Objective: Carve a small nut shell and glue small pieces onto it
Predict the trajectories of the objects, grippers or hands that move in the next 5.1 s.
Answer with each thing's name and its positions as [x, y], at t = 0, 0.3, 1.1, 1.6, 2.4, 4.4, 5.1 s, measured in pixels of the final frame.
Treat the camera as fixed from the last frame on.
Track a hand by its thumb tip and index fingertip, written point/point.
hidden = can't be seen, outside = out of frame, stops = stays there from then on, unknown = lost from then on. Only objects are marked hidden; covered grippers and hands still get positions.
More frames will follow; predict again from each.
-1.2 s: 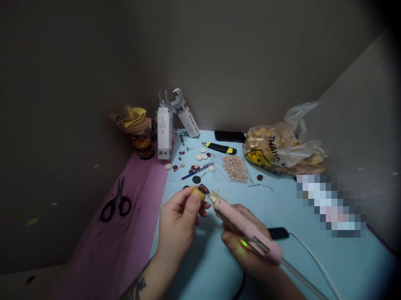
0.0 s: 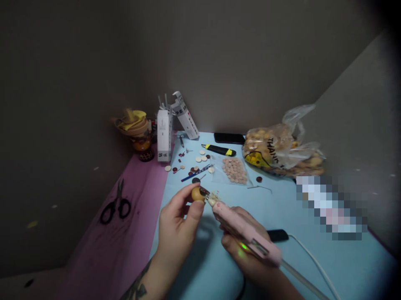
pink hot glue gun: [246, 232] [246, 232] [247, 229] [247, 227] [246, 225] [239, 224] [267, 221]
left hand: [200, 198]/[198, 186] [199, 201]/[199, 183] [198, 201]/[202, 185] [199, 200]/[202, 185] [206, 197]/[205, 189] [204, 195]/[209, 207] [197, 193]/[207, 195]

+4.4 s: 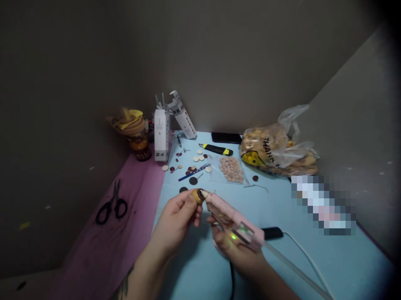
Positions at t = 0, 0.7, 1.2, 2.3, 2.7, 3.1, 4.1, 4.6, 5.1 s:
pink hot glue gun: [234, 223] [262, 219] [189, 206] [145, 207] stops
small tan nut shell: [197, 196] [192, 193] [67, 174] [201, 177] [188, 176] [192, 176] [214, 191] [217, 193] [210, 187]
small white disc: [201, 157] [201, 157] [201, 157] [201, 157] [199, 156] [200, 147] [224, 192] [226, 192] [234, 186]
left hand: [199, 195]/[205, 206] [193, 192]/[203, 195] [56, 173]/[79, 165] [203, 178]/[201, 178] [189, 174]/[187, 175] [197, 176]/[187, 170] [215, 200]/[217, 179] [216, 202]/[220, 181] [208, 187]/[206, 180]
right hand: [212, 233]/[208, 218] [256, 231]/[236, 204] [193, 237]/[185, 200] [224, 190]/[220, 194] [195, 156]/[196, 151] [201, 155]/[202, 152] [226, 193]/[223, 191] [230, 194]/[226, 192] [237, 188]/[232, 184]

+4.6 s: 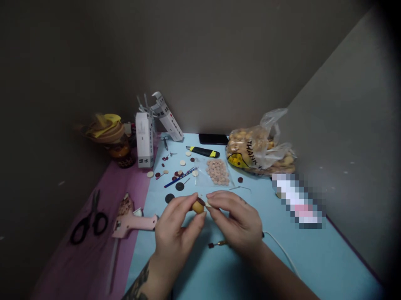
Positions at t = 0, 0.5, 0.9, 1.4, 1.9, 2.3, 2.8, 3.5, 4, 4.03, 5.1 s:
small tan nut shell: [199, 206] [193, 198] [200, 202] [199, 202] [199, 202] [199, 204] [197, 206] [201, 202] [200, 201] [199, 202] [195, 199]
small white disc: [207, 206] [214, 199] [211, 206] [211, 207] [208, 209] [206, 210] [203, 213] [221, 209] [218, 208] [218, 208] [248, 213]
left hand: [198, 214]/[201, 195] [191, 199]/[189, 190] [203, 206]/[200, 195] [201, 207]/[198, 196] [195, 203]/[195, 193] [200, 204]/[199, 195] [197, 205]/[198, 196] [198, 200]/[195, 189] [200, 203]/[201, 194] [201, 203]/[202, 195] [200, 200]/[196, 192]
right hand: [212, 206]/[207, 206] [219, 199]/[213, 196] [217, 208]/[215, 213] [217, 213]/[212, 217] [221, 206]/[210, 200] [216, 211]/[200, 196] [210, 214]/[195, 198] [220, 208]/[215, 181] [218, 207]/[212, 191] [219, 207]/[213, 191] [247, 213]/[233, 184]

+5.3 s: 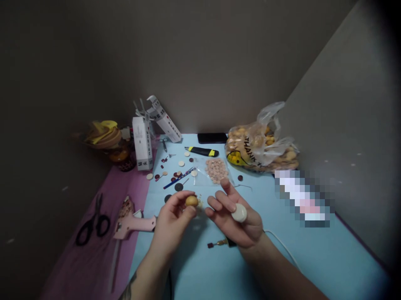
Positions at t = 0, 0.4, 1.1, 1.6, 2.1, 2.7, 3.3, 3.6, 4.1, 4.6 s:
small tan nut shell: [192, 201] [195, 217] [201, 223] [202, 224] [206, 219] [196, 218] [197, 222] [201, 225] [200, 221] [197, 217]
small white disc: [239, 212] [222, 217] [220, 222] [217, 220] [214, 226] [223, 213] [214, 219] [217, 220] [216, 214] [211, 216]
left hand: [197, 204]/[194, 194] [203, 226]/[200, 213] [208, 231]/[207, 220] [207, 230]/[209, 220] [209, 225]/[211, 218] [207, 233]/[202, 211] [208, 231]/[204, 215] [210, 235]/[209, 218] [205, 223]/[208, 214] [209, 223]/[213, 216]
right hand: [238, 213]/[226, 184] [221, 212]/[227, 200] [223, 220]/[230, 213] [219, 215]/[227, 213] [215, 219]/[232, 213] [220, 214]/[237, 202] [216, 218]/[228, 209] [217, 217]/[230, 209] [215, 212]/[226, 207] [209, 215]/[221, 213]

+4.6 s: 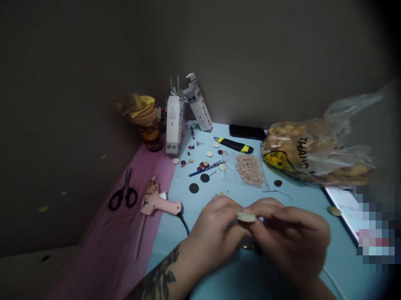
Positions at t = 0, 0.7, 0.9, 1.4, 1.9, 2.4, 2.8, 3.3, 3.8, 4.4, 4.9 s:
small tan nut shell: [240, 216] [236, 208] [240, 212] [242, 211] [221, 189] [209, 184] [246, 214] [245, 209] [250, 216] [245, 213] [245, 208]
small white disc: [246, 217] [256, 213] [251, 213] [267, 203] [233, 169] [215, 154] stops
left hand: [249, 225]/[255, 220] [242, 214]/[239, 196] [247, 221]/[241, 202] [250, 216]/[240, 195] [224, 194]/[223, 185] [208, 185]/[213, 181] [246, 208]/[253, 217] [246, 204]/[241, 194] [249, 211]/[244, 193] [254, 221]/[245, 204] [249, 212]/[244, 200]
right hand: [252, 217]/[279, 221] [264, 217]/[298, 211] [263, 217]/[300, 216] [274, 206]/[306, 206] [236, 171]/[238, 165] [217, 182]/[211, 166] [242, 216]/[238, 209] [244, 213]/[240, 196] [247, 221]/[242, 207] [252, 212]/[252, 220] [279, 205]/[272, 221]

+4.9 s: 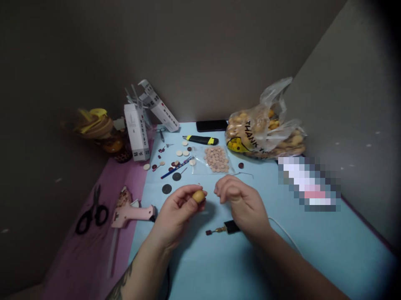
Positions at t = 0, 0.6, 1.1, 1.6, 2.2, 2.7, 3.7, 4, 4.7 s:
left hand: [199, 199]/[200, 189] [205, 204]/[206, 192] [208, 207]/[208, 195] [206, 207]/[201, 190] [205, 209]/[200, 199] [204, 209]/[203, 204] [210, 210]/[194, 202] [203, 205]/[191, 196] [202, 204]/[191, 196]
right hand: [222, 186]/[221, 201] [213, 198]/[208, 206] [213, 198]/[211, 207] [214, 199]/[212, 198] [200, 200]/[204, 203] [202, 197]/[206, 204] [208, 202]/[204, 208] [208, 202]/[198, 200] [205, 204]/[202, 201]

